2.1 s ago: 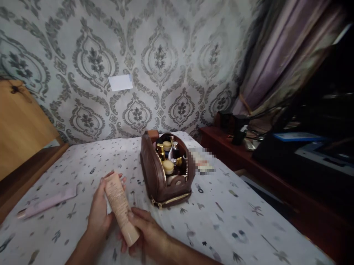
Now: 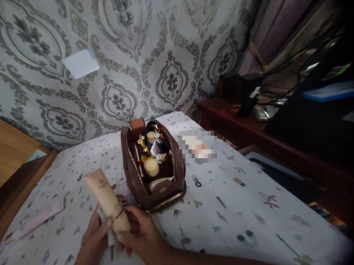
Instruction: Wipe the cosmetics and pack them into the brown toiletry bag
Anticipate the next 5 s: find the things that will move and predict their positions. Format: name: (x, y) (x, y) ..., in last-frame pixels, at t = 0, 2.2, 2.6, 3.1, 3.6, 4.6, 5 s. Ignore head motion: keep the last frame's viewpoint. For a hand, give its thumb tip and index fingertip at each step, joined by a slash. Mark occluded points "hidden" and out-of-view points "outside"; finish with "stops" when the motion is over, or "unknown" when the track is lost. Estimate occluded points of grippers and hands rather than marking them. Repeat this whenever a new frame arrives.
beige cosmetic tube: (108, 202) hidden (133, 125) (137, 130) (135, 134) (133, 155) (134, 159)
small white wiping cloth: (108, 232) hidden (127, 125) (131, 130) (128, 131) hidden hidden
right hand: (114, 237)/(115, 212) (113, 253)/(112, 242) (113, 254)/(112, 243) (112, 256)/(112, 246) (114, 254)/(114, 246) (115, 252)/(116, 250) (118, 252)/(115, 252)

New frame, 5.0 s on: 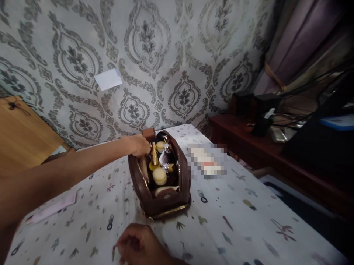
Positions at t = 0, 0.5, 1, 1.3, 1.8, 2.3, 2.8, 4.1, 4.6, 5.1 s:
pink cosmetic tube: (54, 207) (54, 207) (54, 207) (54, 207) (54, 207) (54, 207) (54, 207) (54, 207) (28, 212) (83, 235)
small white wiping cloth: hidden hidden hidden hidden hidden (145, 134) (150, 146) hidden hidden (105, 213)
small gold-capped bottle: (154, 154) (154, 154) (154, 154) (154, 154) (154, 154) (149, 148) (151, 154) stops
right hand: (119, 252)/(117, 251) (118, 252)/(118, 252) (119, 253)/(117, 254) (119, 252)/(118, 254) (118, 252)/(118, 253) (117, 253)/(118, 253) (118, 255)/(118, 254) (111, 247)/(115, 254) (107, 248)/(114, 254) (111, 252)/(115, 225)

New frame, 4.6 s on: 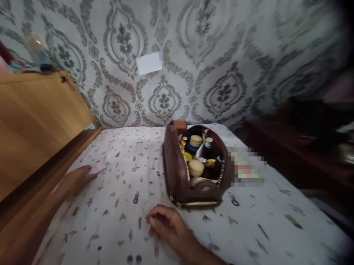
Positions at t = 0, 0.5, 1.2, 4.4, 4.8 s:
pink cosmetic tube: (95, 170) (176, 201) (203, 214) (177, 196) (190, 195)
small white wiping cloth: hidden (144, 189) hidden (190, 133) (159, 170)
left hand: (97, 173)/(94, 170) (158, 185)/(152, 181) unknown
right hand: (148, 218)/(147, 225) (155, 223)/(149, 202) (154, 221)/(158, 218) (150, 224)/(151, 200) (164, 221)/(149, 203)

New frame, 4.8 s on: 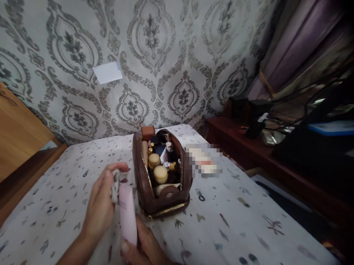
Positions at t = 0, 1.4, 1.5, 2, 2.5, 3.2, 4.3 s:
pink cosmetic tube: (128, 216) (119, 213) (116, 220) (106, 239) (109, 223) (99, 225) (101, 234)
small white wiping cloth: (116, 187) (102, 226) (95, 228) (78, 214) (90, 224) (98, 243) (94, 240)
left hand: (114, 167)/(124, 166) (108, 231)/(108, 214) (103, 229)/(103, 215) (83, 205)/(90, 200) (98, 214)/(110, 208) (105, 227)/(113, 220) (103, 229)/(102, 227)
right hand: (122, 248)/(113, 226) (124, 239)/(118, 223) (122, 248)/(117, 222) outside/(110, 232) (117, 255)/(116, 235) (116, 256)/(116, 230) (124, 257)/(118, 243)

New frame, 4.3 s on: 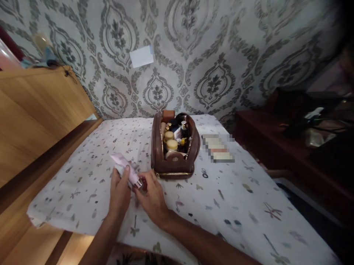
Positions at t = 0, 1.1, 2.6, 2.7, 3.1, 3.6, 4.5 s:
pink cosmetic tube: (127, 170) (134, 158) (157, 124) (162, 123) (170, 120) (171, 125) (168, 130)
small white wiping cloth: (123, 170) hidden (141, 120) (149, 117) (161, 114) (163, 117) (161, 120)
right hand: (138, 188)/(135, 179) (141, 175)/(134, 174) (149, 166)/(138, 175) (148, 167)/(137, 176) (146, 167)/(137, 176) stops

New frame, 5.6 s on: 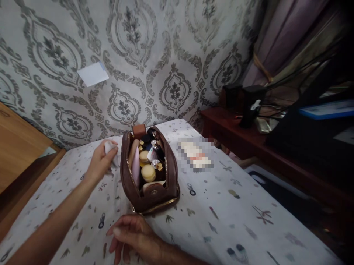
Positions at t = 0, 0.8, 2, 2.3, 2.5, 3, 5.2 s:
small white wiping cloth: (110, 149) (118, 182) (120, 178) (119, 177) (118, 177) (121, 175) (118, 175)
left hand: (121, 147)/(118, 145) (127, 171)/(127, 169) (125, 175)/(124, 165) (125, 175)/(123, 166) (125, 175)/(124, 165) (127, 172)/(127, 163) (125, 170)/(127, 164)
right hand: (113, 229)/(107, 237) (133, 188)/(127, 198) unknown

